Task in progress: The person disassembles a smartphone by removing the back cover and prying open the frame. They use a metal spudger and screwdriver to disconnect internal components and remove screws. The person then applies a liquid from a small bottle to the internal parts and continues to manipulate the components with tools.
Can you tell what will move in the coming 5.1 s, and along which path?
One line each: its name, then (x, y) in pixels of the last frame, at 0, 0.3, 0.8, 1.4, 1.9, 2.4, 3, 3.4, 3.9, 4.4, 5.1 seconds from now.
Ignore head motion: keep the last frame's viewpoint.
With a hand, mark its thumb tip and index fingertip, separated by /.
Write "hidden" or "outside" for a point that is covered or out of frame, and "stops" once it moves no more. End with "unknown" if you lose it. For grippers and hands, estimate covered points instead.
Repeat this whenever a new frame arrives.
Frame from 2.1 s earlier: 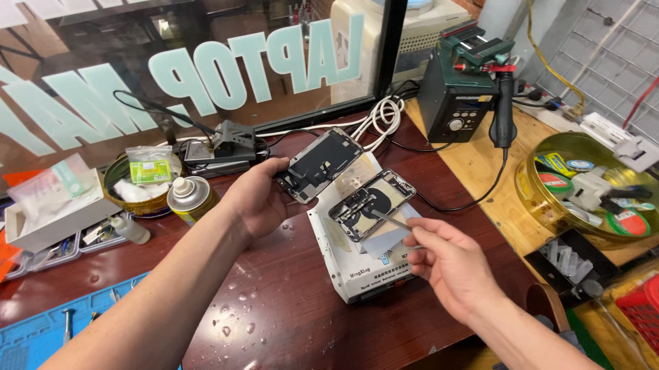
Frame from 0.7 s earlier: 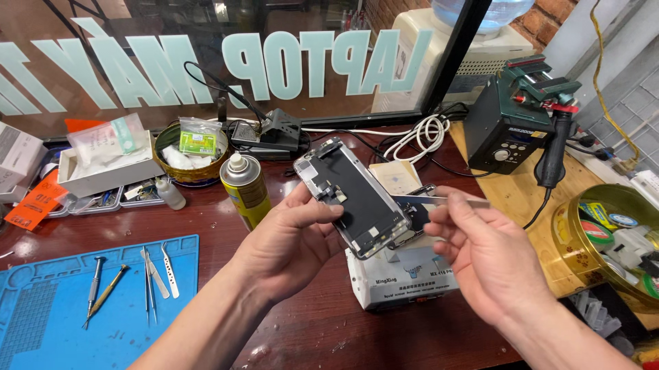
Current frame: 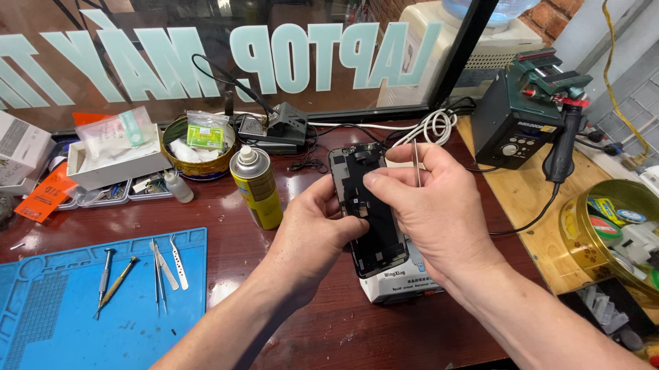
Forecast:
smartphone display panel: (369, 211) (373, 214) (370, 216) (358, 221) (234, 247) (205, 233) stops
open smartphone body: (426, 204) (426, 204) (426, 204) (426, 204) (426, 204) (426, 204) (426, 204) (426, 204) (426, 208) (441, 194) (449, 208)
flat metal spudger: (417, 175) (423, 197) (429, 193) (393, 179) (373, 205) (377, 198) (398, 230) (495, 227) (478, 191) (498, 223) (502, 175)
stacked beige and white sheets: (410, 187) (410, 187) (410, 187) (410, 187) (410, 187) (410, 187) (410, 187) (410, 187) (410, 187) (424, 217) (429, 208)
left hand: (366, 227)/(371, 188) (369, 228)/(373, 189) (365, 229)/(370, 194) (353, 235)/(357, 198) (226, 254)/(226, 242) (197, 239)/(189, 229) (311, 253)/(307, 238) (419, 251)/(373, 196) (412, 245)/(373, 215) (436, 222)/(409, 182) (428, 200)/(435, 185)
right hand: (375, 178)/(386, 156) (389, 177)/(394, 159) (401, 164)/(394, 163) (369, 172)/(358, 162) (382, 166)/(355, 184) (379, 178)/(371, 191) (395, 221)/(387, 225) (501, 216)/(491, 218) (466, 191)/(458, 202) (475, 202)/(472, 203) (475, 173)/(462, 176)

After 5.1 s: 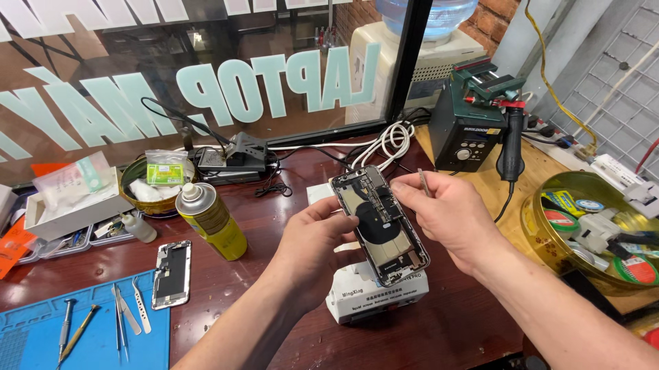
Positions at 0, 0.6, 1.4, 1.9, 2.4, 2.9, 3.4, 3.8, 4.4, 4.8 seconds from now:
open smartphone body: (379, 224) (359, 227) (361, 212) (361, 215) (366, 216) (367, 219) (368, 218) (367, 219) (366, 212) (366, 221)
flat metal spudger: (425, 187) (402, 193) (392, 200) (378, 199) (378, 204) (380, 197) (374, 196) (370, 197) (381, 197) (377, 197)
stacked beige and white sheets: (376, 223) (379, 215) (356, 190) (350, 188) (349, 191) (346, 192) (342, 186) (341, 186) (338, 191) (340, 193)
left hand: (355, 219)/(363, 204) (342, 226)/(347, 207) (359, 223)/(358, 206) (359, 228)/(360, 209) (362, 230)/(365, 209) (363, 227)/(367, 209) (368, 228)/(372, 206) (363, 227)/(366, 208) (365, 224)/(367, 205) (369, 235)/(370, 210)
right hand: (400, 188)/(391, 192) (392, 196)/(384, 203) (371, 211)/(377, 183) (368, 207)/(371, 175) (373, 207)/(371, 173) (372, 212)/(377, 173) (373, 204)/(372, 168) (369, 207)/(365, 170) (372, 208)/(377, 176) (374, 211)/(378, 173)

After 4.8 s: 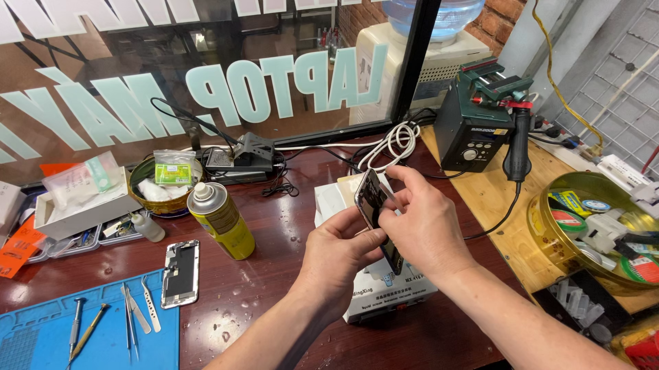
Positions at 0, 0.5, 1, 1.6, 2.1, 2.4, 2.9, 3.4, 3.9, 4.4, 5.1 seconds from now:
open smartphone body: (379, 220) (382, 226) (381, 220) (378, 221) (378, 217) (379, 221) (362, 230) (365, 231) (370, 224) (374, 221) (379, 226)
flat metal spudger: (389, 195) (389, 204) (391, 197) (391, 204) (395, 195) (386, 197) (416, 187) (399, 210) (411, 213) (416, 211) (426, 200)
stacked beige and white sheets: (352, 191) (350, 193) (350, 186) (350, 186) (350, 190) (351, 190) (391, 227) stops
left hand: (383, 234)/(383, 209) (379, 234)/(383, 214) (381, 227)/(383, 207) (375, 230)/(379, 209) (381, 229)/(379, 203) (382, 234)/(381, 208) (339, 223)/(347, 210) (341, 217)/(353, 205) (343, 210)/(361, 205) (340, 206)/(360, 205) (362, 217)/(375, 206)
right hand: (387, 210)/(391, 172) (387, 217)/(384, 173) (386, 208)/(390, 172) (385, 214)/(382, 174) (384, 209)/(392, 175) (384, 213)/(384, 173) (413, 190)/(411, 192) (387, 213)/(379, 217) (399, 207)/(388, 210) (402, 203)/(395, 208) (402, 197)/(399, 201)

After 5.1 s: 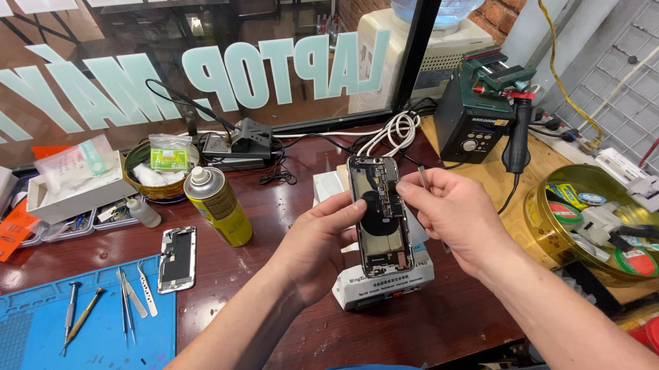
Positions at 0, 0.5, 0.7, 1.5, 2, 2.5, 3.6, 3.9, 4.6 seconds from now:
open smartphone body: (379, 215) (381, 218) (383, 219) (383, 220) (381, 215) (385, 213) (382, 222) (385, 223) (381, 229)
flat metal spudger: (427, 190) (424, 184) (423, 182) (420, 191) (418, 198) (423, 197) (423, 176) (414, 170) (403, 175)
left hand: (362, 205)/(376, 195) (364, 207)/(377, 196) (362, 208)/(378, 196) (359, 208)/(375, 199) (355, 204)/(371, 197) (363, 205)/(373, 196) (362, 208)/(379, 204) (372, 209)/(387, 199) (379, 222)/(381, 194)
right hand: (403, 186)/(400, 190) (393, 189)/(397, 189) (389, 190)/(397, 188) (396, 187)/(396, 189) (403, 187)/(396, 192) (408, 191)/(401, 192) (402, 181)/(400, 181) (396, 177)/(398, 174) (388, 180)/(394, 188)

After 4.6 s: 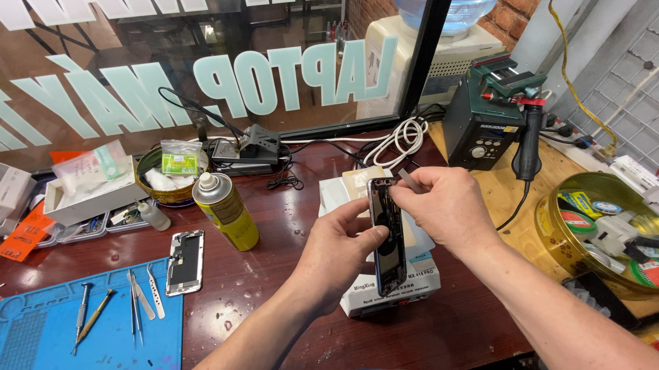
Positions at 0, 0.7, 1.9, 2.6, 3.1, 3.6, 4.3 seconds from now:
open smartphone body: (387, 236) (388, 243) (386, 245) (386, 241) (377, 235) (375, 242) (372, 237)
flat metal spudger: (410, 183) (402, 185) (393, 198) (401, 188) (398, 190) (424, 216) (417, 184)
left hand: (385, 230)/(388, 202) (390, 237)/(392, 209) (384, 238)/(388, 211) (378, 228)/(387, 213) (363, 224)/(374, 210) (359, 232)/(359, 224) (357, 223)/(351, 194)
right hand: (395, 188)/(400, 195) (399, 198)/(402, 201) (392, 210)/(401, 208) (390, 204)/(396, 207) (392, 202)/(393, 199) (421, 189)/(408, 202) (423, 176)/(412, 177)

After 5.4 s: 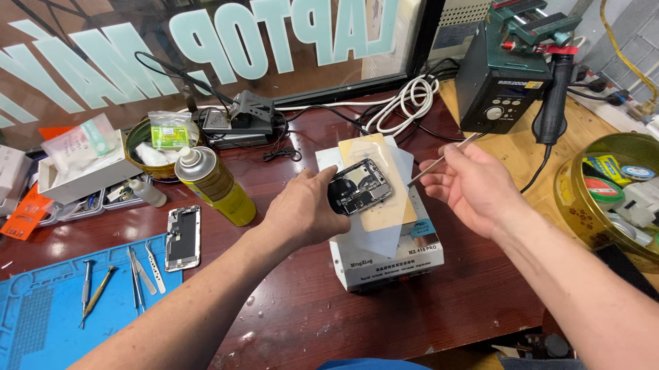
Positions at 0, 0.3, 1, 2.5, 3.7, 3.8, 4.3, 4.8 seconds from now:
flat metal spudger: (443, 158) (414, 147) (405, 154) (397, 157) (394, 156) (394, 156) (393, 156) (424, 142)
left hand: (342, 223)/(329, 166) (351, 215)/(339, 170) (347, 210)/(341, 162) (346, 213)/(341, 164) (345, 211)/(341, 164) (346, 212)/(341, 165) (346, 212)/(342, 165) (347, 220)/(335, 188)
right hand: (451, 150)/(442, 157) (413, 142)/(399, 144) (409, 144)/(402, 149) (402, 149)/(398, 148) (397, 146)/(393, 149) (398, 147)/(394, 150) (392, 148)/(394, 156) (424, 132)/(421, 136)

